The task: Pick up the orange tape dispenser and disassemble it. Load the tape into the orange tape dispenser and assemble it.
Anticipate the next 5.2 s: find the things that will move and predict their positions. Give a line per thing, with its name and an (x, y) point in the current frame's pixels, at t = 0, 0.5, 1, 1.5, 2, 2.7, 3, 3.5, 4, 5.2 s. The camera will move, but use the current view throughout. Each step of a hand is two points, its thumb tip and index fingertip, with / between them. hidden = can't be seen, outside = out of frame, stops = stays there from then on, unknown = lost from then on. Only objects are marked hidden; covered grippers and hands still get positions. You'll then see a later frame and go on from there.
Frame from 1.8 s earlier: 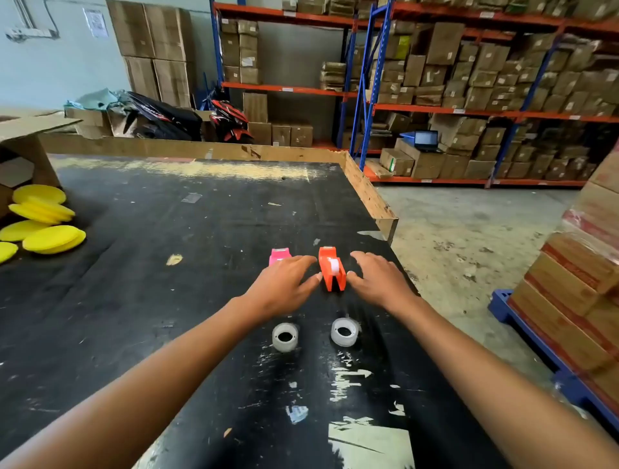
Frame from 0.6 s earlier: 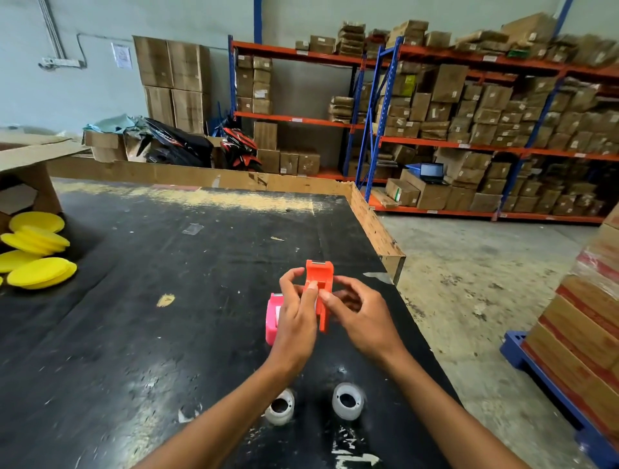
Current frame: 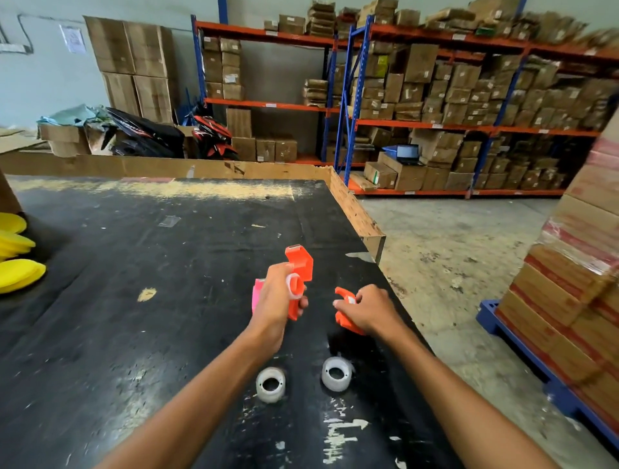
orange tape dispenser body: (297, 278) (287, 300) (323, 305) (305, 315) (294, 322) (295, 328) (295, 321) (300, 318) (292, 314) (295, 295)
orange dispenser side cover: (347, 311) (338, 324) (338, 324) (338, 324) (338, 324) (338, 324) (338, 324) (338, 324) (332, 307) (310, 300)
clear tape roll: (337, 373) (337, 373) (337, 373) (336, 374) (320, 316) (305, 326) (296, 320) (297, 319) (293, 318) (297, 308)
white empty tape core: (293, 285) (284, 306) (349, 315) (360, 344) (373, 376) stops
left hand: (295, 269)/(306, 277) (284, 286)/(298, 298) (314, 290)/(332, 307) (299, 299)/(315, 310) (292, 307)/(298, 312) (293, 300)/(307, 317) (284, 291)/(318, 307) (290, 296)/(312, 307) (287, 298)/(295, 304) (292, 293)/(307, 284)
right hand: (335, 302)/(354, 312) (329, 279)/(332, 293) (339, 326)/(349, 319) (334, 366)/(349, 339) (316, 325)/(318, 303) (310, 347)/(302, 303) (299, 341)/(294, 298) (316, 321)/(314, 297) (326, 319)/(338, 311) (296, 304)/(301, 279)

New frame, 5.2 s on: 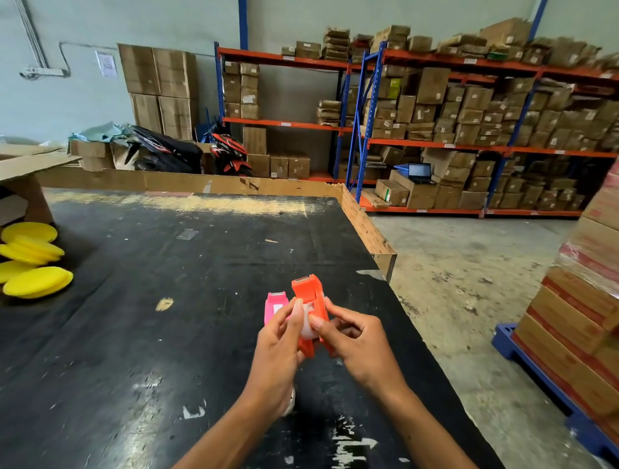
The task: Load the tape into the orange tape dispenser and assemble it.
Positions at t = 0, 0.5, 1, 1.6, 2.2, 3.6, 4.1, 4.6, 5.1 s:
orange tape dispenser body: (308, 309) (311, 302) (313, 297) (303, 299) (283, 293) (288, 319) (297, 325) (303, 328) (321, 303)
orange dispenser side cover: (322, 315) (325, 311) (326, 309) (320, 310) (299, 304) (302, 335) (312, 338) (318, 341) (335, 317)
clear tape roll: (309, 322) (312, 315) (314, 309) (309, 312) (289, 304) (296, 328) (303, 336) (307, 339) (325, 310)
left hand: (305, 308)/(319, 299) (312, 304)/(322, 283) (313, 300)/(324, 274) (295, 276)/(320, 281) (281, 266)/(306, 279) (296, 284)/(316, 303) (305, 291)/(324, 311) (310, 291)/(331, 312) (319, 276)/(339, 291)
right hand: (309, 318)/(313, 294) (316, 314)/(309, 299) (318, 307)/(329, 258) (315, 315)/(318, 280) (311, 289)/(302, 275) (298, 305)/(303, 303) (312, 278)/(314, 282) (317, 286)/(313, 290) (330, 298)/(323, 300)

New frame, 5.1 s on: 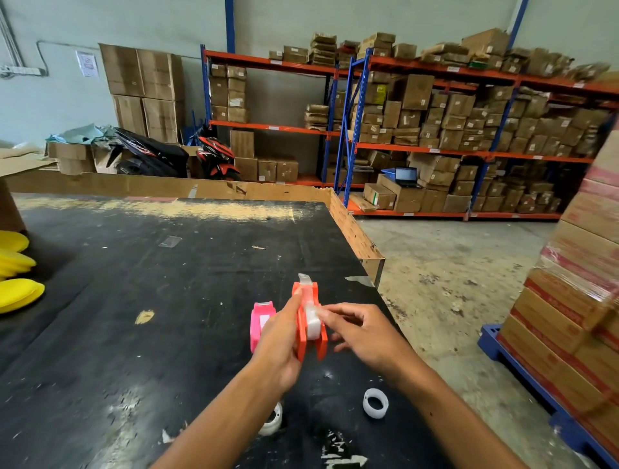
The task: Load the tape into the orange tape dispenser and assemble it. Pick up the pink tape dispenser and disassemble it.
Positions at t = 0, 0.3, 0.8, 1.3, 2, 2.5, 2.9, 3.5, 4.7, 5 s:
orange tape dispenser body: (308, 318) (320, 310) (333, 303) (328, 310) (322, 313) (310, 311) stops
orange dispenser side cover: (322, 331) (332, 315) (342, 310) (335, 318) (330, 321) stops
clear tape roll: (312, 322) (318, 311) (331, 307) (326, 315) stops
white empty tape core: (264, 322) (264, 322) (264, 322) (264, 322) (264, 322) (264, 322) (268, 321) (266, 316) (274, 307) (278, 309)
left hand: (306, 287)/(326, 302) (314, 282)/(339, 308) (319, 289)/(339, 306) (320, 320)/(337, 319) (315, 325)/(330, 326) (247, 329)/(254, 340) (251, 326)/(264, 330) (252, 312)/(270, 308) (254, 305)/(248, 335) (250, 300)/(248, 325)
right hand: (317, 311)/(310, 312) (332, 307)/(328, 305) (338, 300)/(332, 304) (331, 311)/(324, 320) (332, 317)/(326, 327) (286, 323)/(290, 338) (284, 330)/(279, 340) (264, 328)/(271, 304) (267, 307)/(275, 315) (269, 316)/(276, 309)

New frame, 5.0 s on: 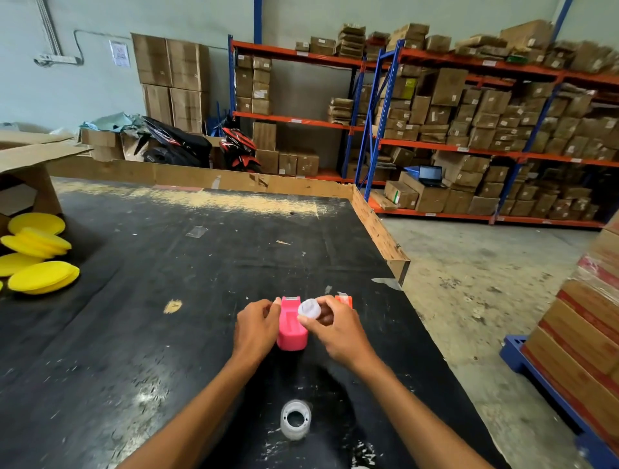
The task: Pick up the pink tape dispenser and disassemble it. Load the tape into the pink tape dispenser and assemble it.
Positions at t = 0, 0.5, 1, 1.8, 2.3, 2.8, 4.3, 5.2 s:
clear tape roll: (295, 419) (295, 419) (295, 419) (295, 419) (295, 416) (285, 370) (298, 352) (299, 328)
white empty tape core: (309, 309) (314, 315) (306, 336) (357, 421) (364, 426) (371, 432) stops
small clear plastic spindle: (308, 308) (312, 315) (297, 339) (284, 358) (271, 375) (270, 378) (294, 356) (296, 329)
left hand: (279, 297)/(276, 323) (304, 301)/(316, 321) (300, 325)/(314, 344) (287, 345)/(289, 348) (274, 379)/(276, 368) (266, 380)/(275, 368) (306, 363)/(309, 344) (300, 327)/(305, 318)
right hand: (299, 316)/(306, 309) (303, 319)/(310, 286) (297, 345)/(300, 321) (349, 426)/(343, 406) (279, 436)/(294, 390) (280, 396)/(279, 351) (294, 368)/(286, 335) (293, 332)/(293, 312)

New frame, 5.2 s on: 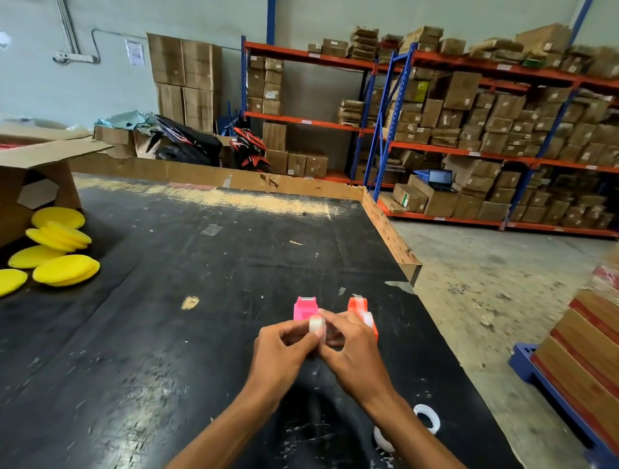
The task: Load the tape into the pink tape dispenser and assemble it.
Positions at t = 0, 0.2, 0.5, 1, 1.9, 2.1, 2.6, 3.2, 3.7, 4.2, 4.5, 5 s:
pink tape dispenser: (306, 313) (307, 326) (307, 326) (308, 326) (310, 324) (309, 324) (310, 324) (311, 325) (311, 324) (311, 323) (310, 325) (324, 320)
clear tape roll: (317, 328) (325, 310) (315, 310) (308, 315) (310, 319) (309, 318) (310, 316) (312, 315) (312, 316) (312, 314) (310, 319) (326, 314)
left hand: (320, 327)/(324, 319) (293, 315)/(295, 300) (297, 318)/(296, 310) (296, 319)/(295, 313) (305, 313)/(300, 311) (311, 316)/(300, 307) (315, 316)/(301, 303) (315, 319)/(304, 308) (315, 319)/(302, 312) (316, 319)/(304, 309) (304, 320)/(301, 307) (330, 333)/(324, 317)
right hand: (312, 332)/(312, 312) (315, 323)/(321, 295) (311, 322)/(312, 298) (306, 315)/(307, 307) (315, 309)/(312, 309) (310, 306)/(312, 323) (307, 309)/(310, 309) (305, 295)/(306, 295) (301, 295)/(304, 296) (308, 280)/(309, 295) (321, 306)/(321, 312) (344, 320)/(335, 326)

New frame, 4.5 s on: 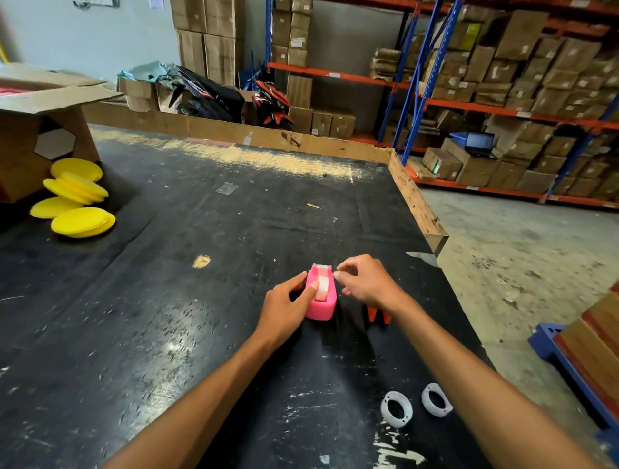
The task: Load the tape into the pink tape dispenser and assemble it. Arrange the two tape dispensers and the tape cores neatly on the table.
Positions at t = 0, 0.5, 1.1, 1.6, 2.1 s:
pink tape dispenser: (321, 293) (337, 289) (336, 291) (342, 300) (342, 300)
clear tape roll: (322, 287) (339, 283) (339, 285) (343, 292) (343, 292)
white empty tape core: (437, 399) (437, 399) (437, 399) (437, 399) (425, 385)
white empty tape core: (397, 409) (397, 409) (397, 409) (397, 409) (376, 387)
left hand: (315, 287)/(314, 274) (343, 303)/(338, 286) (338, 304)/(324, 275) (407, 400)/(401, 360) (388, 403)/(390, 380)
right hand: (335, 273)/(334, 280) (359, 290)/(348, 296) (362, 290)/(351, 295) (433, 385)/(430, 360) (420, 402)/(423, 376)

